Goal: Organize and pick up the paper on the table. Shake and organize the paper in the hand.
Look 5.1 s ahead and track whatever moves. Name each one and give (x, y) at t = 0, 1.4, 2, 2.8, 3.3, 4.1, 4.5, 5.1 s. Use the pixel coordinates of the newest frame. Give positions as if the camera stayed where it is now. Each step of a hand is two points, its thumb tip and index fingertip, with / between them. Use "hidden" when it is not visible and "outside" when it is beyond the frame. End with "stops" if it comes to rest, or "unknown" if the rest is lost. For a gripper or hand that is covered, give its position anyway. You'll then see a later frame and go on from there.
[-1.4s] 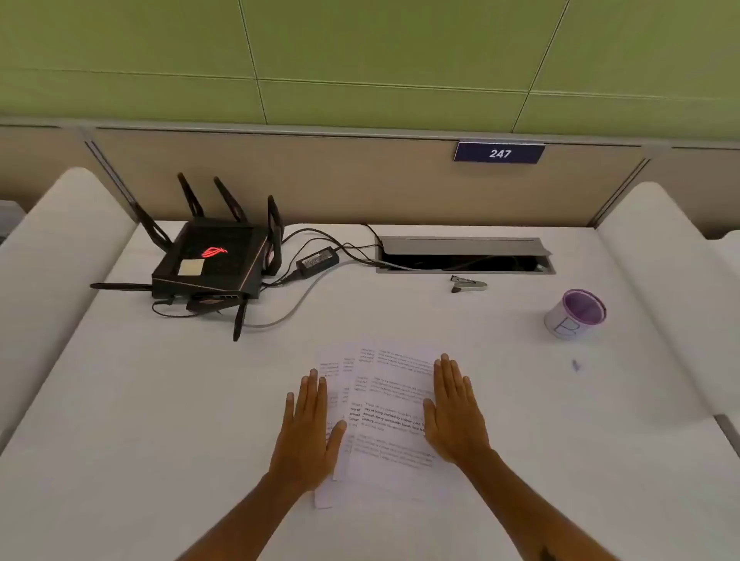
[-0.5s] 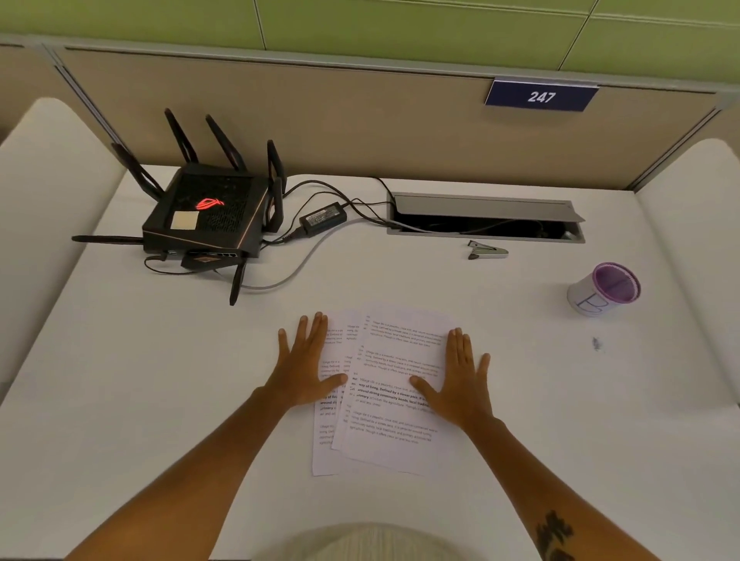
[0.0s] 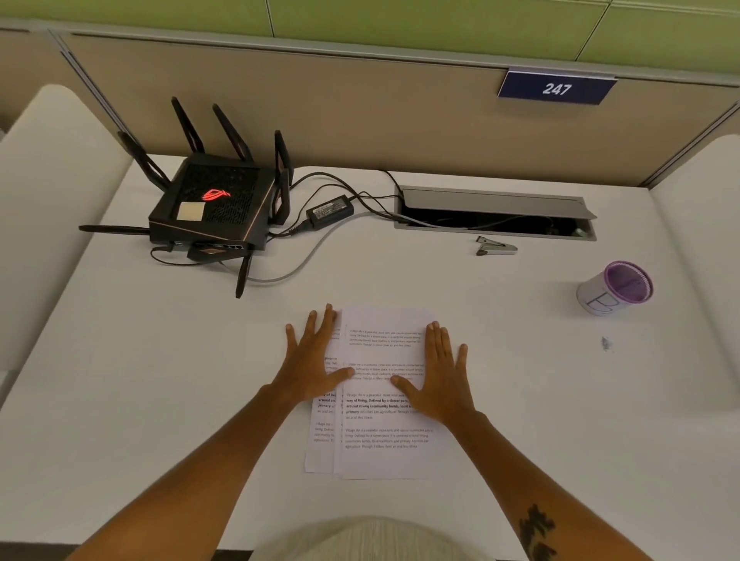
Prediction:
stack of printed paper sheets: (376, 393) (390, 366) (403, 353) (403, 353) (406, 350) (354, 318) (374, 355) (392, 362)
left hand: (357, 367)/(330, 306) (349, 352)/(344, 341) (354, 340)/(343, 325) (368, 351)/(343, 329) (359, 355)/(358, 346) (336, 359)/(321, 332) (303, 352)/(293, 335) (330, 379)/(323, 375)
right hand: (394, 373)/(432, 326) (424, 356)/(427, 342) (439, 346)/(452, 331) (428, 364)/(454, 337) (424, 372)/(436, 352) (420, 369)/(424, 353) (454, 358)/(454, 349) (447, 385)/(452, 374)

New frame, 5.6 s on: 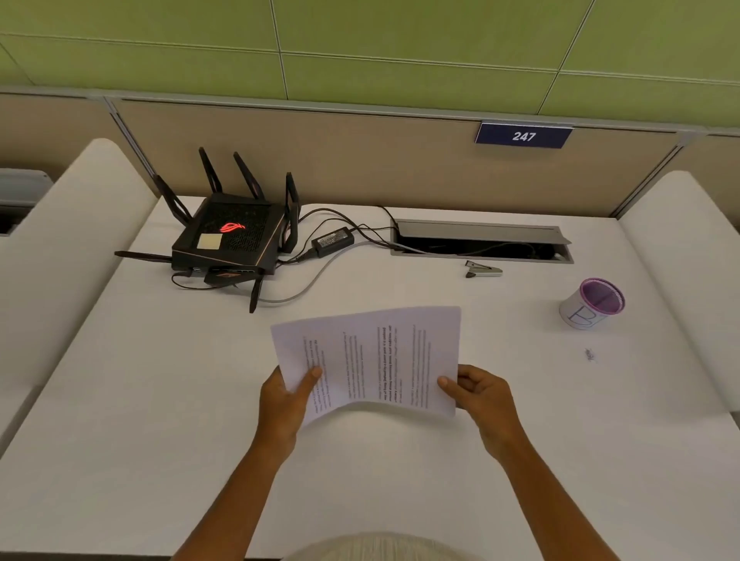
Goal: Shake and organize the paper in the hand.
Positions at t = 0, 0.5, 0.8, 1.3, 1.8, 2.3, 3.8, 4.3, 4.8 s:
stack of printed paper sheets: (372, 361) (373, 339) (387, 342) (385, 335) (395, 356) (351, 329) (389, 363) (373, 352) (378, 337)
left hand: (317, 367)/(306, 355) (337, 374)/(324, 358) (304, 362)/(297, 346) (349, 328)/(341, 312) (358, 360)/(348, 344) (331, 353)/(326, 344) (331, 382)/(330, 372) (321, 374)/(317, 367) (347, 382)/(333, 364)
right hand: (442, 381)/(442, 367) (399, 365)/(406, 344) (414, 355)/(419, 342) (426, 348)/(424, 338) (419, 374)/(417, 366) (417, 381)/(418, 367) (444, 382)/(445, 379) (440, 373)/(441, 360) (410, 355)/(414, 343)

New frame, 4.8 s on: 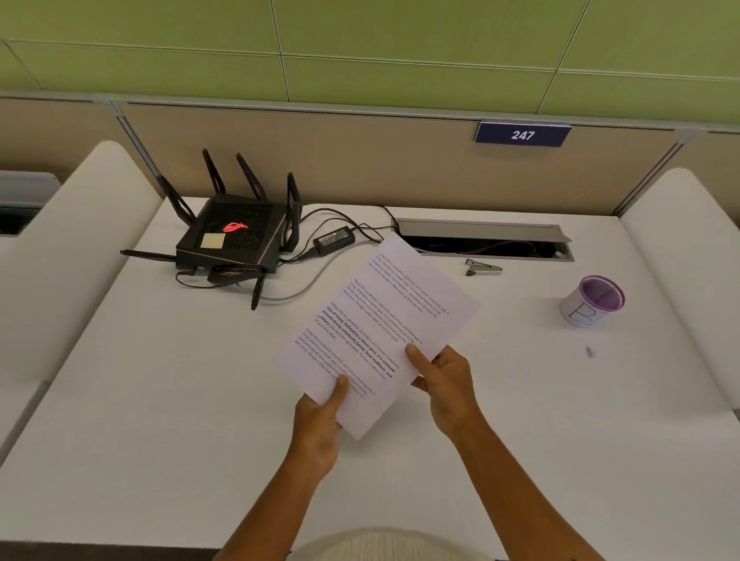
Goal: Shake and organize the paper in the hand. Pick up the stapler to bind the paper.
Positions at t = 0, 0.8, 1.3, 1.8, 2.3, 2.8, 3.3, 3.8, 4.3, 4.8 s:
stack of printed paper sheets: (377, 332) (389, 334) (397, 343) (397, 359) (401, 367) (408, 377) (409, 388) (401, 397) (413, 414) (404, 424)
small metal stapler: (482, 268) (482, 268) (482, 268) (482, 268) (482, 268) (482, 268) (474, 265) (460, 271) (437, 313) (417, 324)
left hand: (346, 376)/(332, 359) (355, 326)/(351, 315) (359, 352)/(354, 337) (350, 342)/(353, 334) (351, 316)/(359, 316) (367, 329)/(374, 326) (366, 343)/(375, 341) (372, 347)/(382, 345) (390, 350)/(397, 351) (385, 353)/(389, 355)
right hand: (409, 350)/(413, 338) (430, 334)/(425, 326) (431, 357)/(427, 349) (433, 371)/(428, 365) (440, 365)/(430, 370) (476, 302)/(484, 283) (472, 273)/(473, 259) (452, 278)/(449, 272) (425, 328)/(416, 313) (408, 342)/(395, 323)

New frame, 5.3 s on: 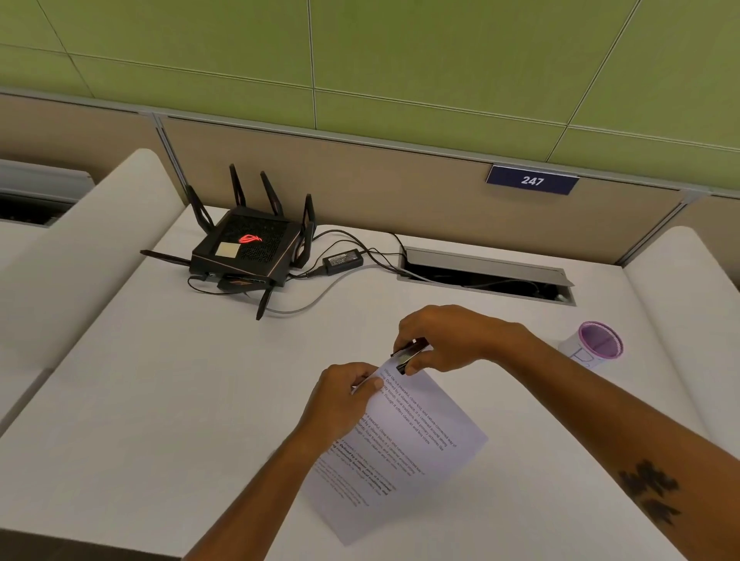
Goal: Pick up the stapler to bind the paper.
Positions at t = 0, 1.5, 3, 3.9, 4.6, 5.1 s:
stack of printed paper sheets: (390, 446) (387, 432) (389, 369) (395, 407) (393, 404) (383, 402)
small metal stapler: (408, 353) (391, 356) (400, 394) (451, 374) (422, 386) (473, 389)
left hand: (380, 375)/(383, 378) (402, 360)/(397, 361) (382, 343)/(375, 327) (378, 385)/(363, 350) (381, 414)/(374, 369) (356, 413)/(359, 375)
right hand: (402, 364)/(393, 348) (401, 356)/(393, 352) (362, 393)/(392, 347) (415, 368)/(417, 371) (385, 369)/(386, 360) (440, 379)/(448, 368)

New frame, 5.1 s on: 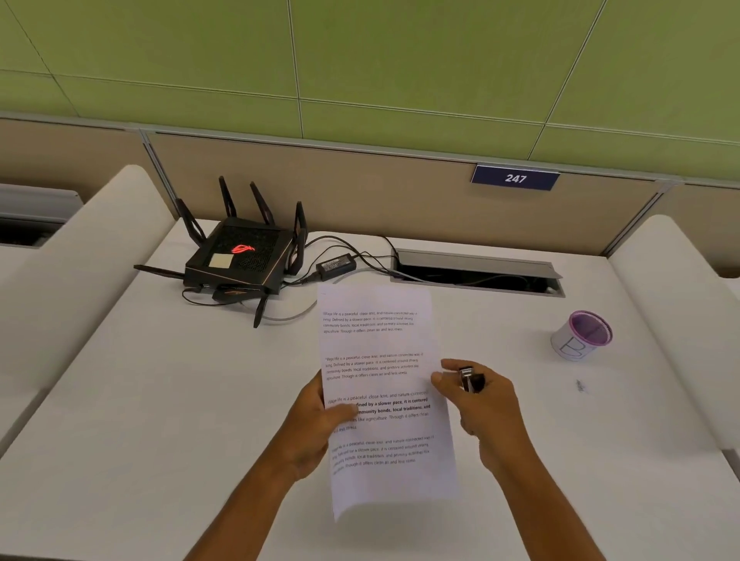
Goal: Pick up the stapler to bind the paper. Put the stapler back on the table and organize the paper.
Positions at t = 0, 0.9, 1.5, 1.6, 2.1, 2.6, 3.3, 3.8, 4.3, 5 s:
stack of printed paper sheets: (384, 399) (383, 354) (371, 334) stops
small metal stapler: (471, 379) (442, 351) (422, 334) (421, 333) (418, 332) (418, 331) (431, 333) (465, 316) (471, 299) (470, 297)
left hand: (358, 412)/(359, 374) (356, 346)/(346, 321) (348, 333)/(338, 308) (347, 335)/(338, 310) (346, 332)/(335, 310) (347, 330)/(336, 309) (354, 352)/(332, 325) (364, 397)/(341, 364) (368, 409)/(342, 379) (368, 407)/(343, 378)
right hand: (438, 372)/(445, 361) (422, 350)/(425, 349) (405, 336)/(410, 336) (405, 334)/(411, 335) (405, 332)/(412, 333) (405, 330)/(412, 332) (423, 337)/(430, 322) (467, 323)/(463, 311) (476, 307)/(467, 293) (474, 304)/(466, 289)

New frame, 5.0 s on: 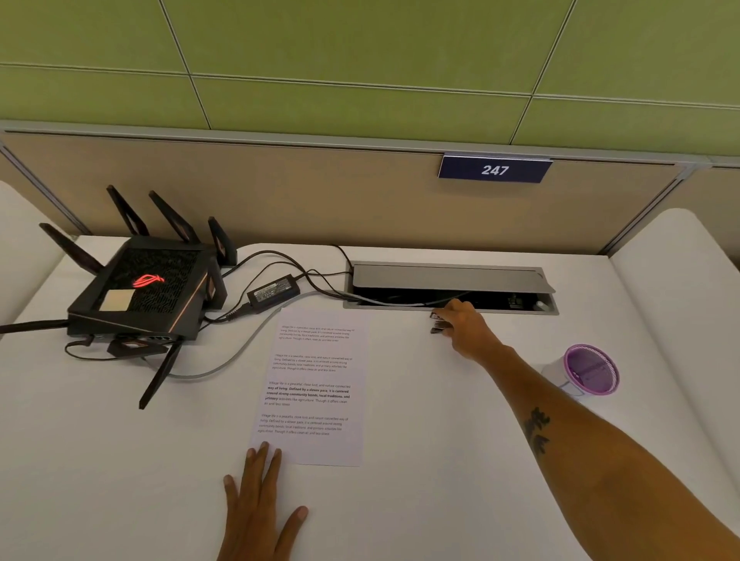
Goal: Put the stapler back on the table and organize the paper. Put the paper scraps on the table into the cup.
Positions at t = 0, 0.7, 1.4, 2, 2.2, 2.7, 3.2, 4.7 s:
left hand: (305, 497)/(278, 450) (302, 454)/(276, 405) (290, 462)/(276, 404) (432, 484)/(407, 425) (480, 494)/(449, 434) (499, 502)/(466, 448) (502, 500)/(474, 445) (498, 497)/(473, 445)
right hand: (446, 332)/(438, 313) (420, 390)/(436, 355) (407, 450)/(429, 408) (539, 463)/(556, 426) (582, 469)/(598, 433) (600, 483)/(627, 455) (590, 455)/(598, 427) (605, 452)/(592, 442)

